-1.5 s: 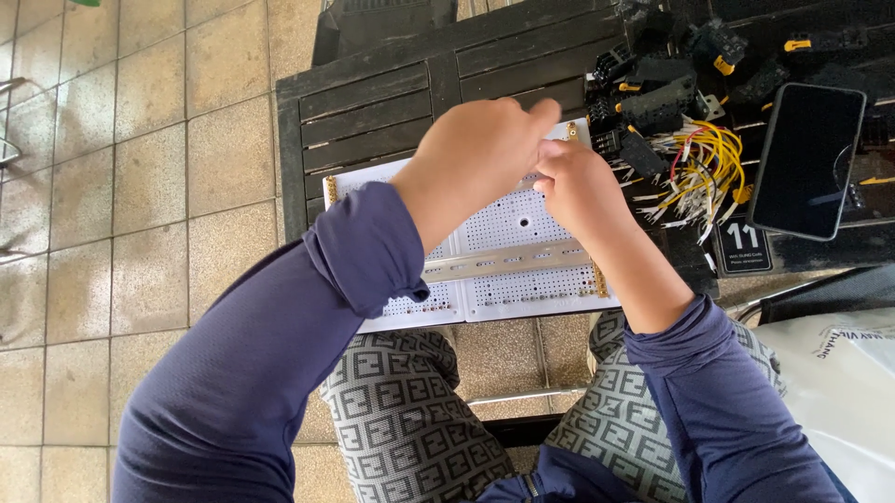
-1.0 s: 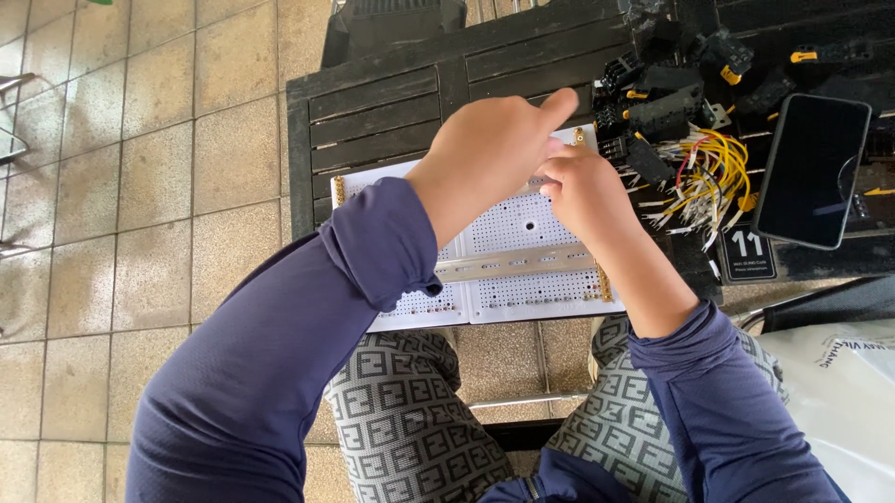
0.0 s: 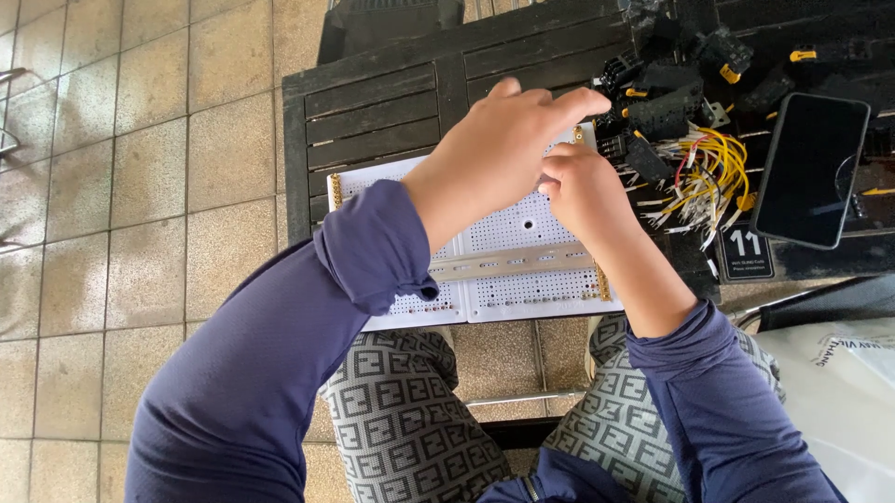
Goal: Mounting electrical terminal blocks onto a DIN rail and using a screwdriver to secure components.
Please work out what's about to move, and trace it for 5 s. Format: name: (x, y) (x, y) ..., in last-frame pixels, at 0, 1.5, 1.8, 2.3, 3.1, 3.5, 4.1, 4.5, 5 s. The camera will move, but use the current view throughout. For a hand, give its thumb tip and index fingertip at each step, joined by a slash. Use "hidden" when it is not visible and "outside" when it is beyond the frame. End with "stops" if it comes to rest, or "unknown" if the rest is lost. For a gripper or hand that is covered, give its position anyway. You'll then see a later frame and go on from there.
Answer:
left hand: (526, 152)/(599, 105) (523, 156)/(571, 143) (529, 162)/(539, 164) (534, 177)/(507, 179) (528, 180)/(504, 181) (554, 134)/(520, 119) (544, 142)/(578, 102) (543, 137)/(564, 92) (528, 153)/(575, 112)
right hand: (558, 182)/(543, 184) (549, 183)/(536, 173) (552, 182)/(537, 173) (544, 178)/(542, 170) (555, 181)/(549, 177) (533, 170)/(537, 180) (530, 167)/(541, 173) (535, 164)/(553, 186) (545, 168)/(545, 181)

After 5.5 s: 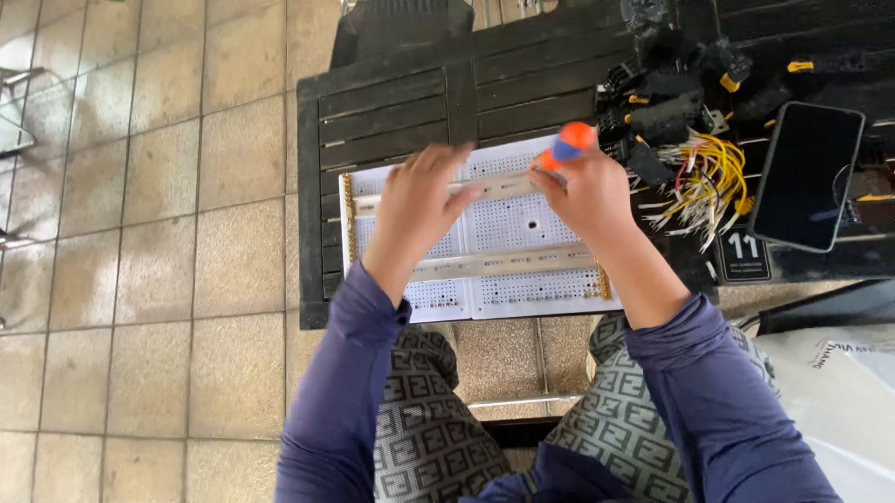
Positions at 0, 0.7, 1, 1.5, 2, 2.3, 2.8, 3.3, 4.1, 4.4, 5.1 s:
orange and blue screwdriver: (559, 152) (605, 167) (637, 172) (634, 166) (626, 163) (620, 123) (443, 229) (415, 206) (451, 226) (438, 228) (423, 144)
black terminal block: (647, 163) (647, 163) (647, 163) (647, 163) (647, 163) (647, 163) (647, 163) (648, 159) (506, 238) (472, 225) (535, 169)
left hand: (480, 189)/(470, 147) (447, 202)/(449, 183) (538, 204)/(521, 167) (537, 192)/(531, 172) (533, 193)/(530, 172) (455, 179)/(445, 151) (409, 223)/(411, 219) (431, 230)/(430, 214) (482, 238)/(484, 242) (456, 233)/(460, 248) (419, 153)/(426, 136)
right hand: (530, 171)/(539, 168) (541, 158)/(543, 159) (555, 150)/(554, 146) (552, 152)/(552, 149) (547, 155)/(544, 153) (547, 161)/(551, 161) (507, 230)/(515, 227) (635, 173)/(658, 150) (500, 256)/(508, 218) (474, 235)/(477, 208) (539, 167)/(543, 161)

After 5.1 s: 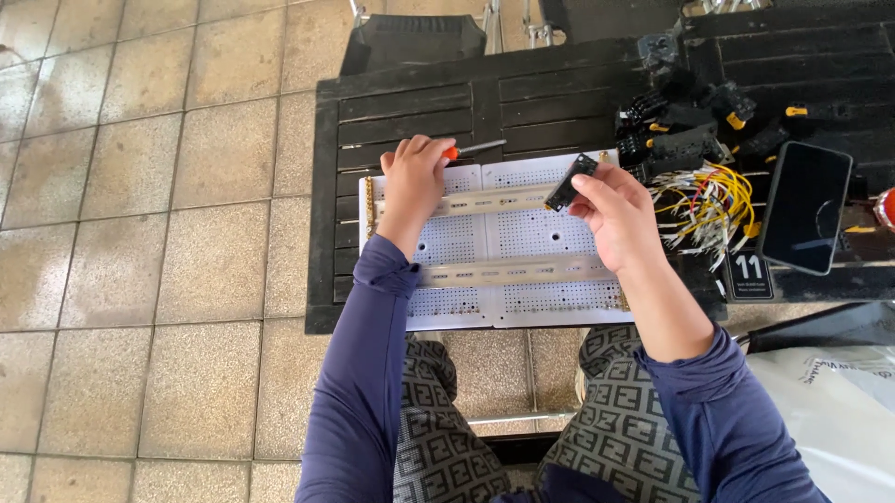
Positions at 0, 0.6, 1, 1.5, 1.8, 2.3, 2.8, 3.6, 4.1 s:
black terminal block: (571, 183) (539, 204) (486, 236) (379, 210) (376, 208) (373, 205) (377, 208) (378, 207) (369, 211)
left hand: (442, 162)/(450, 145) (471, 177)/(466, 135) (486, 270)/(493, 197) (381, 242)/(383, 188) (377, 234)/(381, 184) (381, 225)/(381, 182) (383, 222)/(383, 189) (376, 227)/(367, 203) (351, 198)/(363, 200)
right hand: (574, 181)/(576, 176) (540, 202)/(551, 177) (487, 237)/(501, 189) (443, 283)/(443, 241) (419, 278)/(424, 238) (405, 228)/(399, 211) (405, 227)/(389, 203) (372, 217)/(369, 195) (371, 226)/(366, 196)

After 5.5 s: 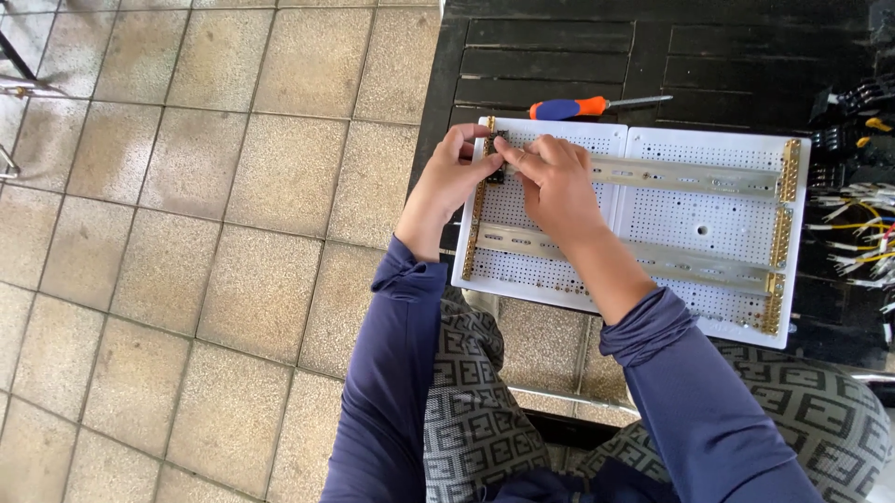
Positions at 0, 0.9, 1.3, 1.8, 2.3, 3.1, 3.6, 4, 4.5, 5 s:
black terminal block: hidden hidden hidden (808, 168) (515, 157) (503, 175) (495, 176) (508, 156) stops
black terminal block: hidden hidden hidden hidden hidden hidden hidden hidden (864, 180) (818, 193)
left hand: (503, 158)/(486, 135) (512, 150)/(487, 102) (508, 148)/(481, 117) (528, 135)/(521, 109) (435, 105)/(448, 100) (464, 145)/(472, 119) (471, 133)/(481, 114) (521, 146)/(515, 123) (517, 134)/(482, 109) (597, 179)/(611, 151)
right hand: (521, 170)/(500, 149) outside (889, 186)/outside (833, 178)/(834, 149) (537, 147)/(507, 142) (485, 107)/(473, 70) (483, 101)/(498, 56) (878, 155)/outside (852, 196)/outside (820, 220)/(866, 173)

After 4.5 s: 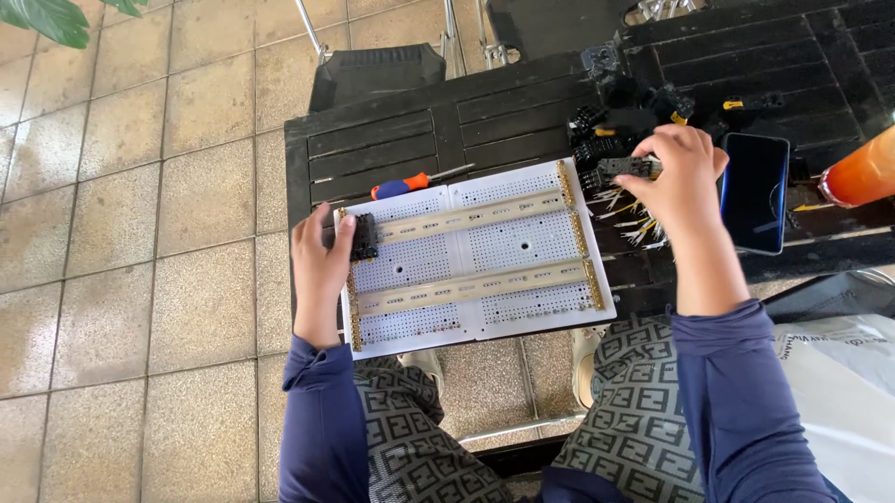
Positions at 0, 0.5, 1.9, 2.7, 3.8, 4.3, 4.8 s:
black terminal block: (625, 168) (572, 192) (371, 232) (380, 234) stops
black terminal block: hidden hidden (618, 131) (618, 131) (618, 131) (618, 129) (467, 260)
left hand: (349, 217)/(324, 204) (409, 234)/(410, 211) (379, 244)/(375, 237) (350, 234)/(340, 221) (327, 221)/(333, 215) (383, 229)/(351, 199) (462, 260)/(464, 227)
right hand: (619, 182)/(637, 160) (575, 212)/(584, 171) (381, 235)/(364, 212) (334, 170)/(320, 144) (689, 146)/(677, 142) (617, 147)/(632, 123) (469, 271)/(455, 247)

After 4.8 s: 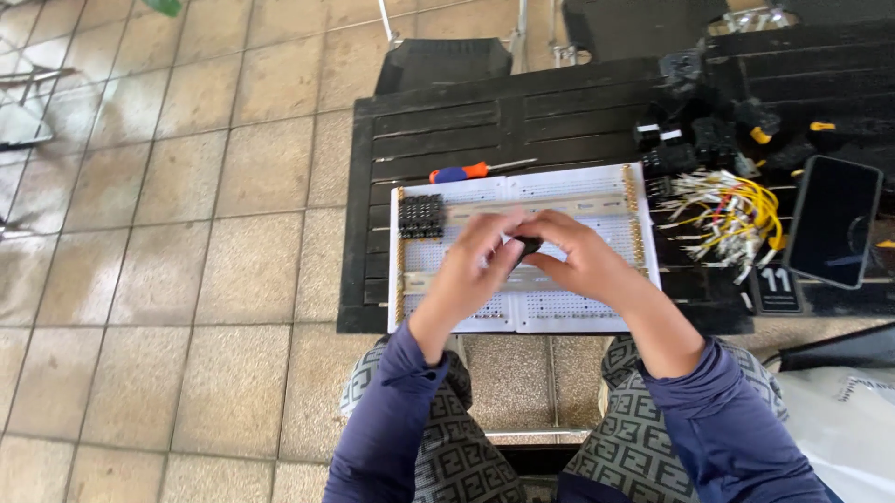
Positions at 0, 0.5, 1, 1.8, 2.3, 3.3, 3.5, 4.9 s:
black terminal block: (524, 246) (408, 264) (408, 277) (407, 281) (407, 280) (407, 280) (407, 280) hidden
black terminal block: (661, 187) (661, 187) (661, 187) (661, 187) (661, 187) (662, 184) (662, 183) (424, 280)
left hand: (521, 244)/(527, 212) (414, 275)/(403, 244) (411, 292)/(404, 268) (407, 297)/(414, 258) (416, 270)/(392, 249) (422, 286)/(392, 243) (422, 288)/(395, 241) (433, 280)/(427, 263)
right hand: (522, 258)/(512, 233) (457, 306)/(457, 266) (463, 293)/(462, 275) (467, 293)/(459, 273) (467, 293)/(460, 276) (633, 172)/(628, 152) (661, 205)/(658, 164) (475, 289)/(471, 270)

